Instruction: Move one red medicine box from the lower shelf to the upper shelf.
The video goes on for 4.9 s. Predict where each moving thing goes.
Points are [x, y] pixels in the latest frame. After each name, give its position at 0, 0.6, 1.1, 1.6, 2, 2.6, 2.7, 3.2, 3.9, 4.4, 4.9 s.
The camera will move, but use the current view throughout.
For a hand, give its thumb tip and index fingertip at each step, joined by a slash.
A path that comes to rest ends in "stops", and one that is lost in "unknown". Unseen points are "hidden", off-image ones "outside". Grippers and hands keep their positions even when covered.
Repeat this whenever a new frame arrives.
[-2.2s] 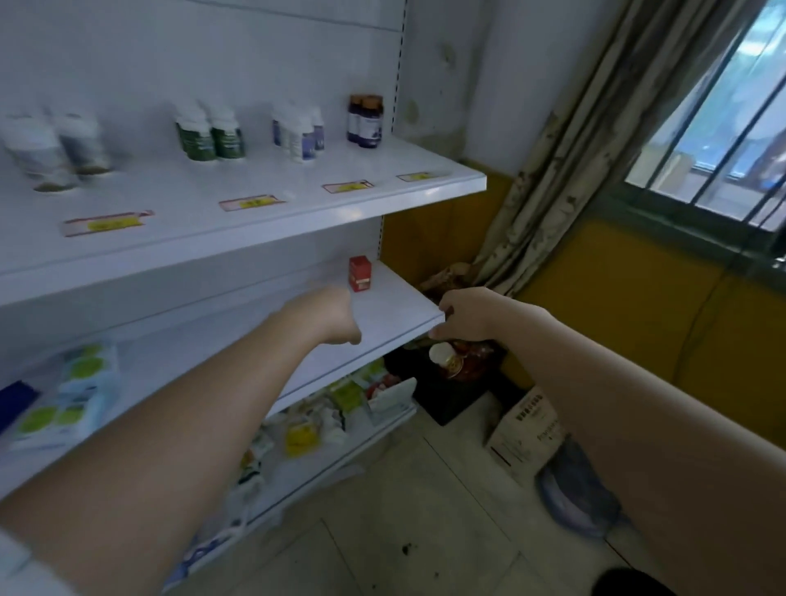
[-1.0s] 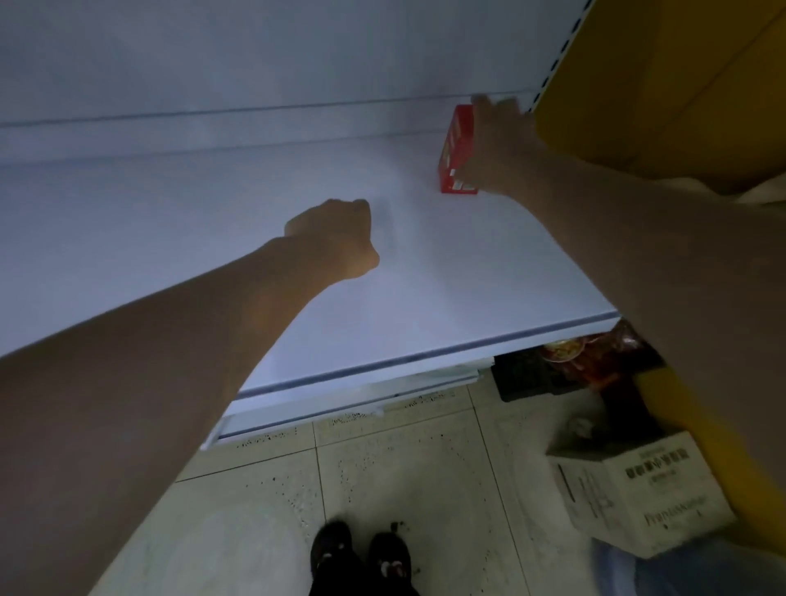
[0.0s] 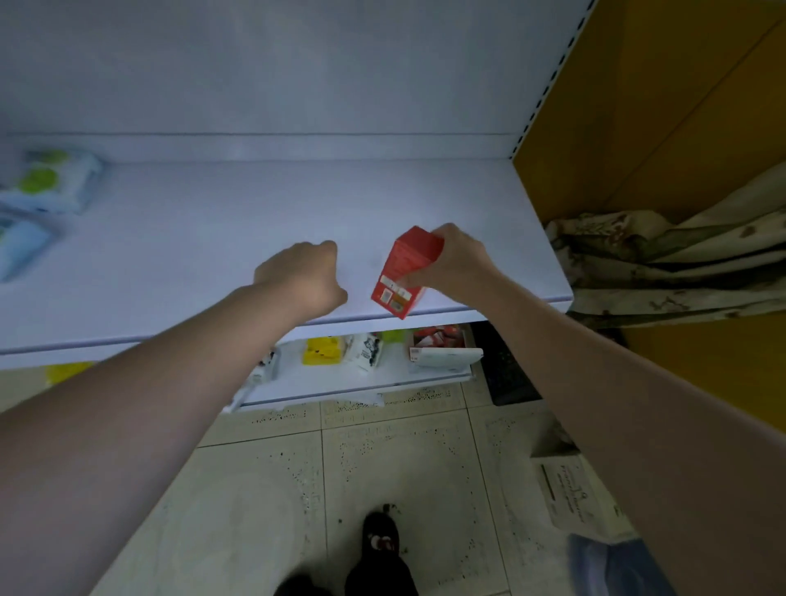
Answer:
left hand: [339, 285]/[326, 260] outside unknown

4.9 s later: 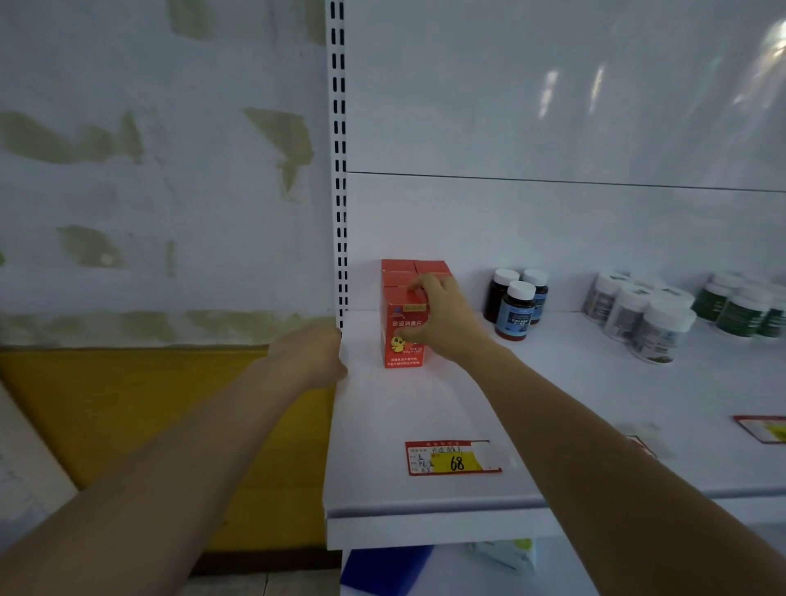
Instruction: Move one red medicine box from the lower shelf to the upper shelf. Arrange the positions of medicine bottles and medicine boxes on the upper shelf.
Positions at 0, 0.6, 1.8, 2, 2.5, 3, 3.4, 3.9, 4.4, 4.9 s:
left hand: [341, 361]/[332, 355] [363, 377]/[352, 362] [354, 343]/[347, 326] [350, 330]/[346, 309] [375, 309]/[372, 304] [357, 322]/[366, 295] [379, 343]/[378, 339] [447, 216]/[450, 198] [546, 337]/[497, 305] [532, 333]/[512, 304]
right hand: [396, 331]/[408, 287] [473, 355]/[480, 335] [486, 328]/[481, 309] [472, 312]/[464, 296] [452, 304]/[447, 302] [452, 244]/[454, 267] [448, 265]/[442, 275] [576, 253]/[566, 247] [562, 317]/[562, 301] [538, 307]/[538, 306]

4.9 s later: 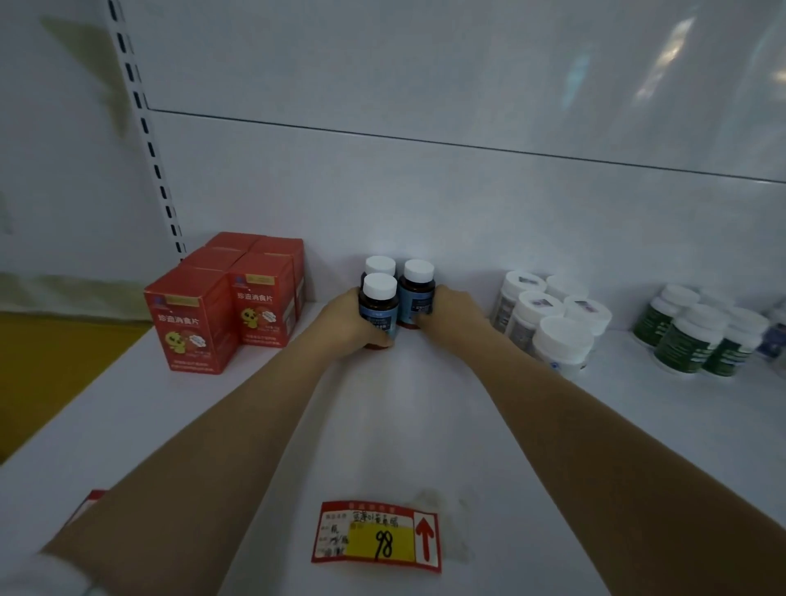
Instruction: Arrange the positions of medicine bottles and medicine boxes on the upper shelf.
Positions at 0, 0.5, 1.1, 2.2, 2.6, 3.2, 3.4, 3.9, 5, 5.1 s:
left hand: [393, 343]/[384, 303] [362, 335]/[350, 311] [545, 396]/[507, 322] [547, 410]/[541, 363] [543, 421]/[492, 369] [732, 404]/[670, 356] [731, 385]/[666, 337] [690, 377]/[665, 344] outside outside
right hand: [418, 309]/[426, 307] [455, 301]/[460, 290] [658, 340]/[640, 321] [579, 355]/[572, 333] [645, 368]/[636, 364] outside [771, 370]/[752, 351] [731, 353]/[714, 352] outside outside

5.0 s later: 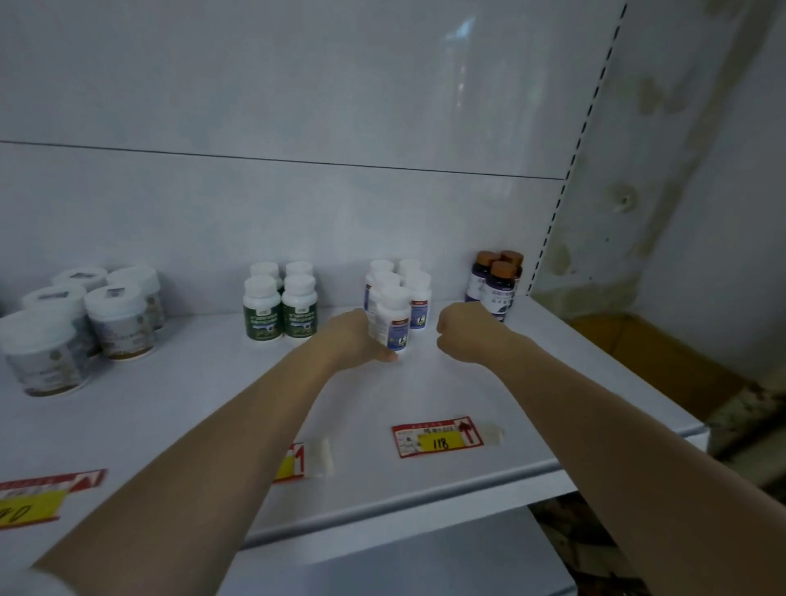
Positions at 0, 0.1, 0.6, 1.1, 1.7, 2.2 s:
left hand: [399, 351]/[378, 324] [408, 346]/[372, 314] [407, 344]/[384, 326] [408, 347]/[389, 329] [403, 350]/[380, 332] [507, 329]/[472, 307]
right hand: [447, 334]/[450, 348] [449, 325]/[445, 321] [439, 320]/[431, 311] [441, 319]/[435, 319] [488, 333]/[492, 341] [563, 318]/[559, 324]

